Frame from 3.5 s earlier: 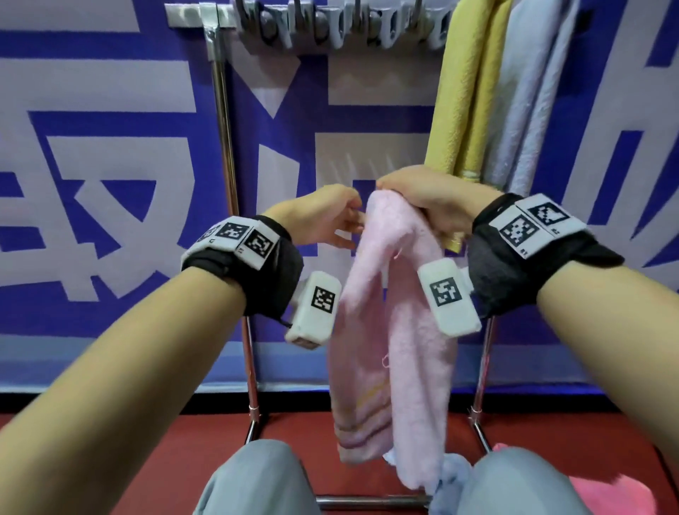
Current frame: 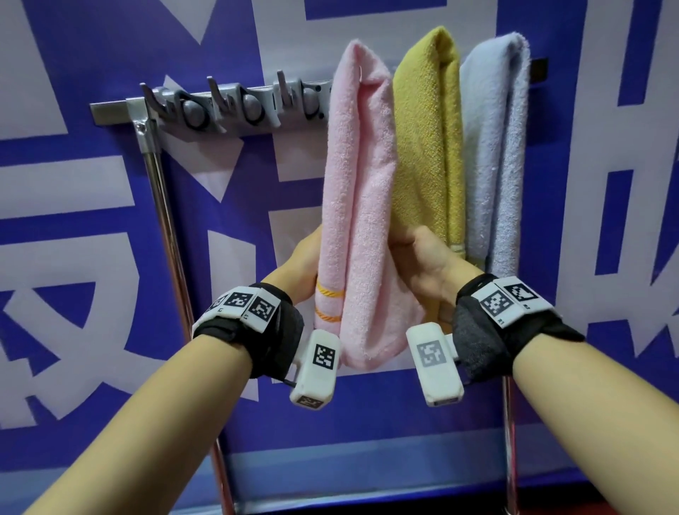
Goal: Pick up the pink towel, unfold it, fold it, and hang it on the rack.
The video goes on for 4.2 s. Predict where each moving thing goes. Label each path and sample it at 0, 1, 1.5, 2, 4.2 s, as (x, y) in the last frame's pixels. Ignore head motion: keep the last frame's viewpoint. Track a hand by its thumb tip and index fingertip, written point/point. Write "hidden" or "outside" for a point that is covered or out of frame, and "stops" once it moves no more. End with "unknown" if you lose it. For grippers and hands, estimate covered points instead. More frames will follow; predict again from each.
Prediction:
light pink striped towel: (359, 212) (366, 201) (370, 196) (363, 200) (368, 192)

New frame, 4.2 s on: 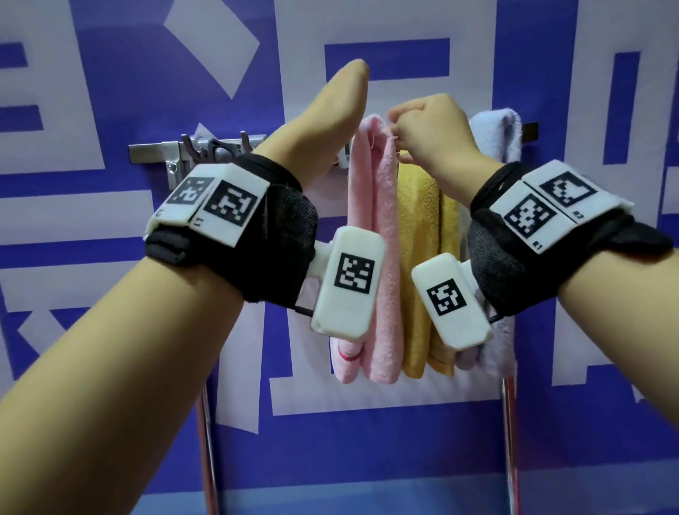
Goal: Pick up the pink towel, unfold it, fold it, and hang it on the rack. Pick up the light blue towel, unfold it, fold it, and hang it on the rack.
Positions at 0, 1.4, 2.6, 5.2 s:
left hand: (353, 90)/(357, 96) (391, 405)/(402, 412) (391, 494)/(409, 513) outside
right hand: (391, 123)/(381, 132) (421, 448)/(404, 442) outside (481, 485)/(482, 488)

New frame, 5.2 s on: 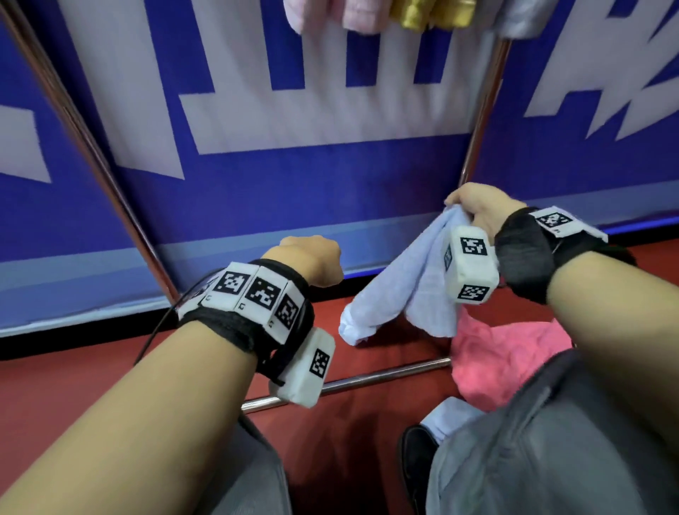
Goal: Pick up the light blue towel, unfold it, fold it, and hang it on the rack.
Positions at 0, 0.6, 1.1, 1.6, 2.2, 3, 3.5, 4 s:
light blue towel: (408, 281) (366, 246) (350, 269) (337, 263) (339, 263) (336, 251) (338, 240) (336, 214)
left hand: (330, 267)/(328, 273) (364, 280)/(353, 274) (331, 207)/(336, 201) (302, 182)/(309, 185) (295, 230)/(308, 233) (209, 173)/(223, 173) (206, 147)/(206, 152) (183, 74)/(184, 103)
right hand: (446, 198)/(449, 198) (383, 179)/(374, 162) (367, 197)/(356, 188) (334, 232)/(347, 235) (390, 181)/(371, 179) (443, 182)/(428, 179) (461, 183)/(449, 190) (477, 126)/(472, 107)

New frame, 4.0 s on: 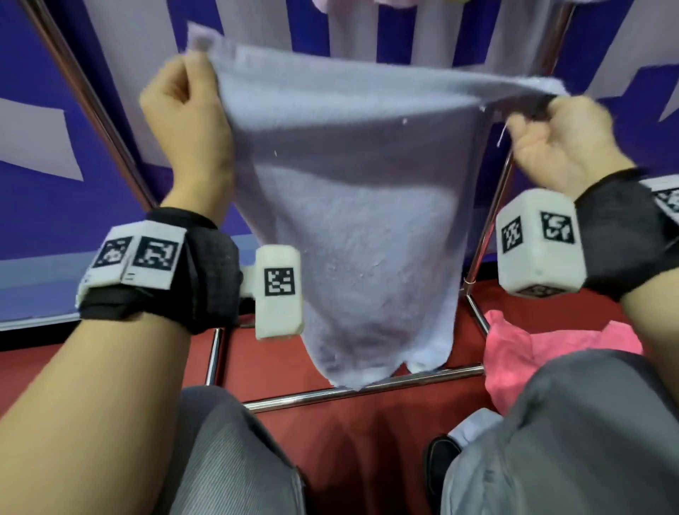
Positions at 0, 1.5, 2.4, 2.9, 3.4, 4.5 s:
light blue towel: (361, 218) (366, 256) (380, 280) (372, 293) (376, 293) (401, 277)
left hand: (199, 64)/(199, 96) (230, 158)/(236, 148) (370, 187)/(386, 194) (375, 203)/(366, 205) (360, 207)/(362, 197) (335, 187)/(329, 197)
right hand: (528, 112)/(523, 90) (515, 118)/(527, 110) (374, 183)/(373, 176) (368, 206)/(356, 198) (397, 187)/(381, 185) (467, 170)/(455, 155)

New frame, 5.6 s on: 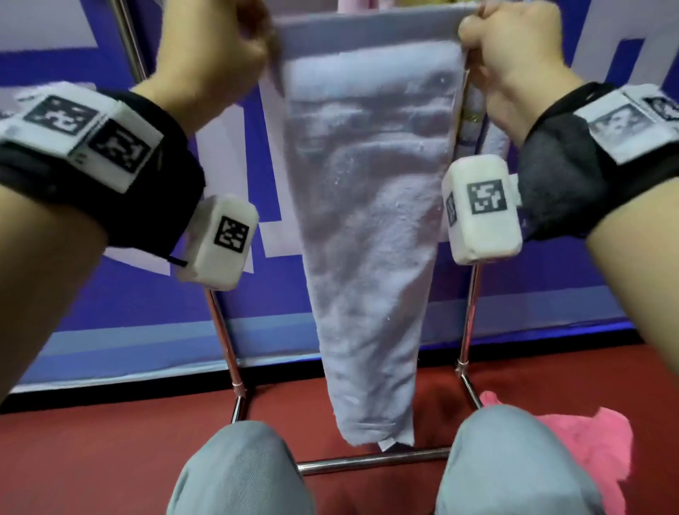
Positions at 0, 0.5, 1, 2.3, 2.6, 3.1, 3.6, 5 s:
light blue towel: (369, 228) (366, 274) (359, 262) (379, 326) (375, 334) (371, 344) (382, 323) (395, 291)
left hand: (264, 27)/(266, 30) (267, 55)/(266, 54) (261, 87)/(262, 78) (369, 183)/(375, 191) (361, 195)/(373, 203) (351, 191)/(369, 208) (371, 183)/(376, 179) (354, 184)/(372, 169)
right hand: (457, 49)/(464, 34) (450, 73)/(442, 54) (429, 89)/(426, 67) (375, 178)/(376, 176) (371, 190)/(372, 187) (373, 193)/(369, 198) (397, 171)/(386, 165) (411, 125)/(411, 122)

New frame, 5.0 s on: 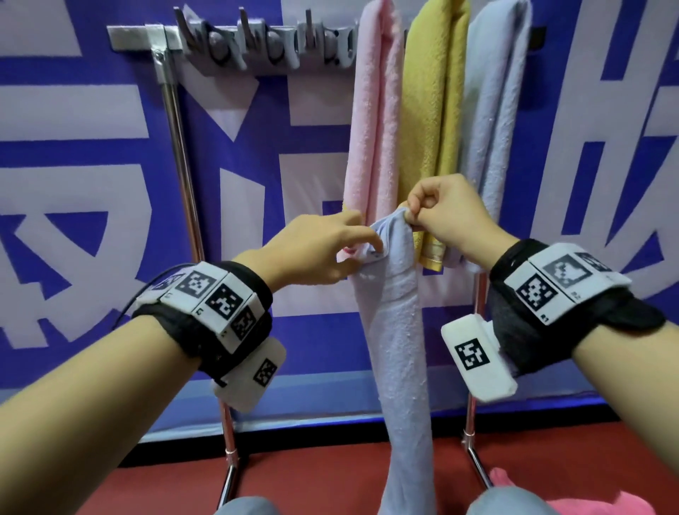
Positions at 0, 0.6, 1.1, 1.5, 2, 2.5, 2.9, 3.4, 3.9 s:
light blue towel: (399, 361) (388, 366) (382, 365) (369, 342) (343, 336) (342, 349) (373, 359) (375, 356) (346, 346)
left hand: (362, 261)/(378, 249) (360, 260)/(362, 249) (357, 205)/(351, 216) (349, 176)/(348, 181) (313, 177)/(319, 185) (322, 188)/(325, 185) (357, 197)/(344, 203) (373, 184)/(365, 190) (357, 168)/(350, 171)
right hand: (411, 214)/(411, 215) (411, 227)/(411, 228) (419, 199)/(425, 194) (413, 172)/(421, 164) (378, 182)/(386, 178) (372, 189)/(373, 183) (380, 199)/(394, 189) (388, 246)/(403, 240) (372, 352)/(360, 357)

